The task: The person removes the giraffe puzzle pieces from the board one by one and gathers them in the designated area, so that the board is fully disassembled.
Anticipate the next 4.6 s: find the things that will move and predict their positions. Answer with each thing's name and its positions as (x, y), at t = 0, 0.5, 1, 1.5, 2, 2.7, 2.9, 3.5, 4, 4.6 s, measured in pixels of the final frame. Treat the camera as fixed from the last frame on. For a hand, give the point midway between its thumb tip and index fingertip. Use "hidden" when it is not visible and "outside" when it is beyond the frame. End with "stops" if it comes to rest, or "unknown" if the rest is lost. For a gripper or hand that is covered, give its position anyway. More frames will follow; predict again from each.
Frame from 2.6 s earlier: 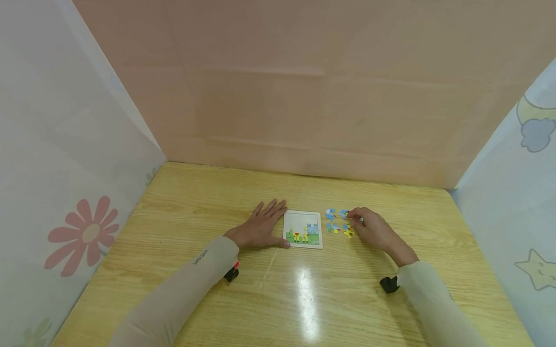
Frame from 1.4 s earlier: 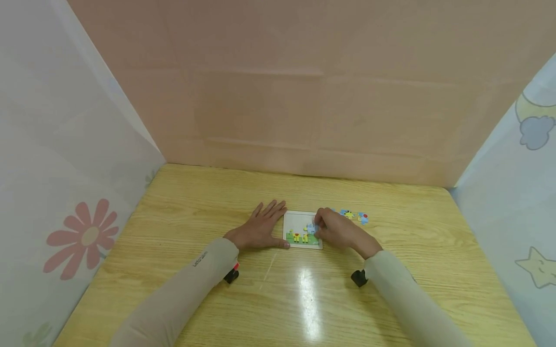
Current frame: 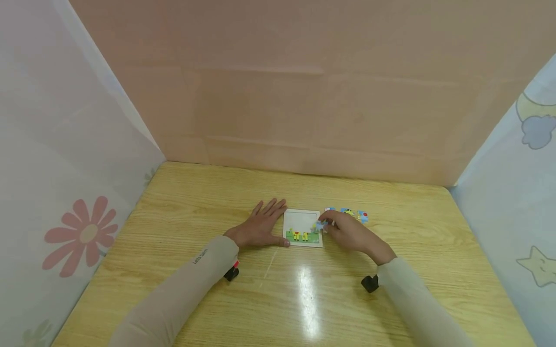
light blue sky puzzle piece: (319, 227) (345, 227) (364, 231) stops
right hand: (327, 227) (354, 228) (373, 232) (375, 232) (374, 232) (366, 228) (352, 226) (303, 236) (296, 242) (295, 236)

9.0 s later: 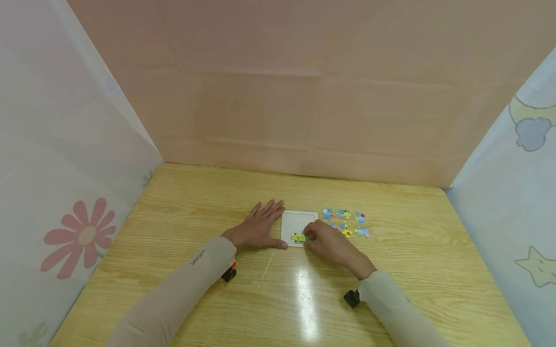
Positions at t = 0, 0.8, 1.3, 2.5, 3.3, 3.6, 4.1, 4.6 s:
giraffe legs puzzle piece: (299, 238) (298, 237) (299, 237) (323, 232) (348, 243) stops
right hand: (309, 243) (305, 242) (305, 241) (329, 234) (356, 245) stops

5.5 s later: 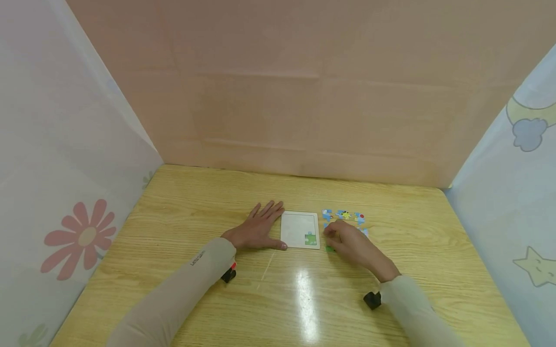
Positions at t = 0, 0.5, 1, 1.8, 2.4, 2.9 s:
green grass corner puzzle piece: (310, 239) (310, 239) (309, 239) (334, 236) (358, 240) (366, 247)
right hand: (331, 241) (318, 243) (319, 240) (344, 237) (368, 241) (378, 248)

